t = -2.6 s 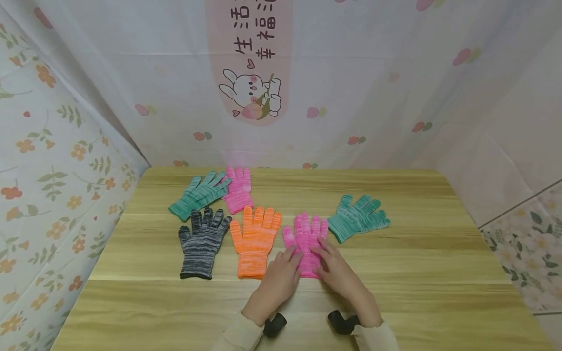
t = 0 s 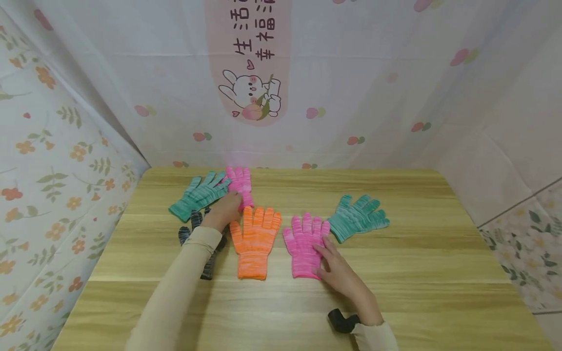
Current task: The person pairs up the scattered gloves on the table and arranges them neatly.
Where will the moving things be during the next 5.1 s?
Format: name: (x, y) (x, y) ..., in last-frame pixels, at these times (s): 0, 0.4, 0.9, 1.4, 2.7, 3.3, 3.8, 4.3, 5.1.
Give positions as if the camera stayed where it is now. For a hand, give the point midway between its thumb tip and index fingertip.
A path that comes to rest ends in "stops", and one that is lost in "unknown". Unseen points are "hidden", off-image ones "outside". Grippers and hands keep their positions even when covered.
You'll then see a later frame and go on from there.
pink knit glove: (239, 185) (241, 185) (246, 171) (285, 173) (316, 197) (318, 228) (310, 241) stops
left hand: (242, 208) (240, 202) (246, 166) (283, 159) (312, 188) (310, 232) (304, 268) (306, 268) (309, 267)

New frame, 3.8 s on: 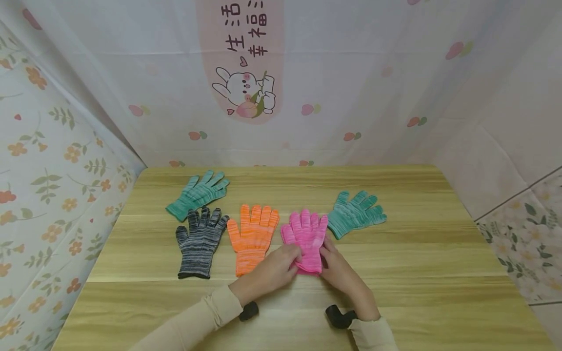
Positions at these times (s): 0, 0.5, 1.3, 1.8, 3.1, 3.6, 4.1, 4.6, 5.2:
left hand: (302, 265) (304, 265) (307, 264) (307, 268) (310, 253) (307, 253) (300, 253) stops
right hand: (315, 255) (316, 253) (316, 253) (316, 253) (330, 225) (307, 228) (304, 227) (302, 228) (304, 236)

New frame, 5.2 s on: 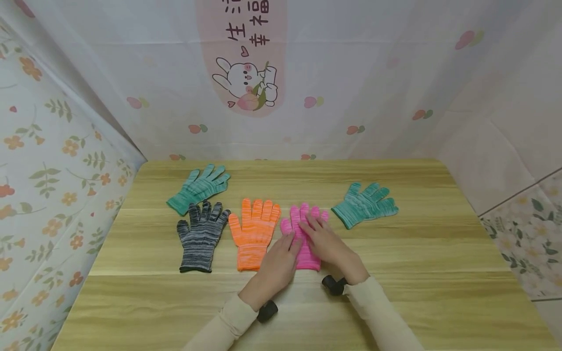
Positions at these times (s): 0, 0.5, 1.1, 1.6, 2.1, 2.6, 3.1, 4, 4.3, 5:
teal knit glove: (364, 205) (364, 205) (365, 203) (359, 226) (359, 232) stops
teal knit glove: (198, 189) (198, 189) (198, 189) (198, 189) (198, 189) (198, 189) (198, 189) (198, 189) (198, 189) (172, 190)
left hand: (302, 249) (304, 252) (328, 256) (354, 271) (360, 273) (358, 273) (359, 271) (249, 195) (192, 200) (178, 212)
right hand: (306, 231) (307, 235) (348, 226) (362, 260) (372, 259) (375, 251) stops

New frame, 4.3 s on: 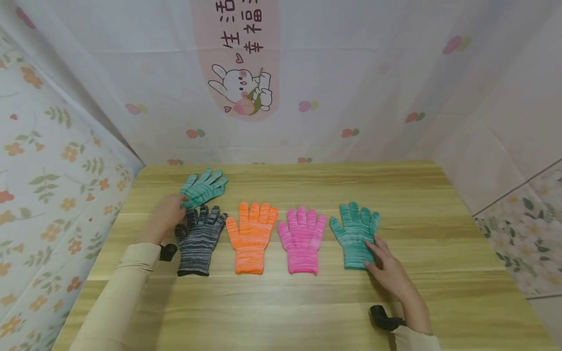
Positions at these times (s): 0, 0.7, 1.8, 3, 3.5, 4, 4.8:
teal knit glove: (198, 191) (170, 194) (200, 172) (364, 189) (362, 231) stops
left hand: (189, 204) (176, 216) (196, 164) (360, 187) (360, 256) (348, 257) (344, 260)

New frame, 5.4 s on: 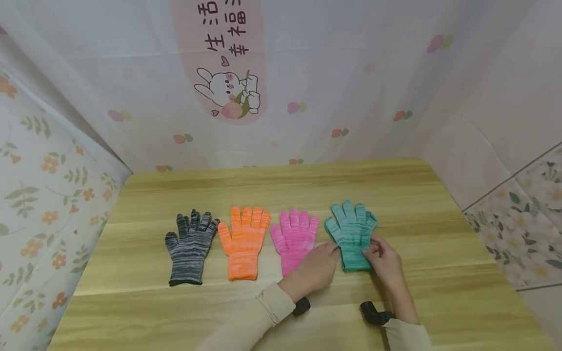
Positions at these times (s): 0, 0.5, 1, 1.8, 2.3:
left hand: (339, 257) (346, 255) (359, 260) stops
right hand: (371, 244) (372, 242) (376, 223) (375, 205) (351, 227)

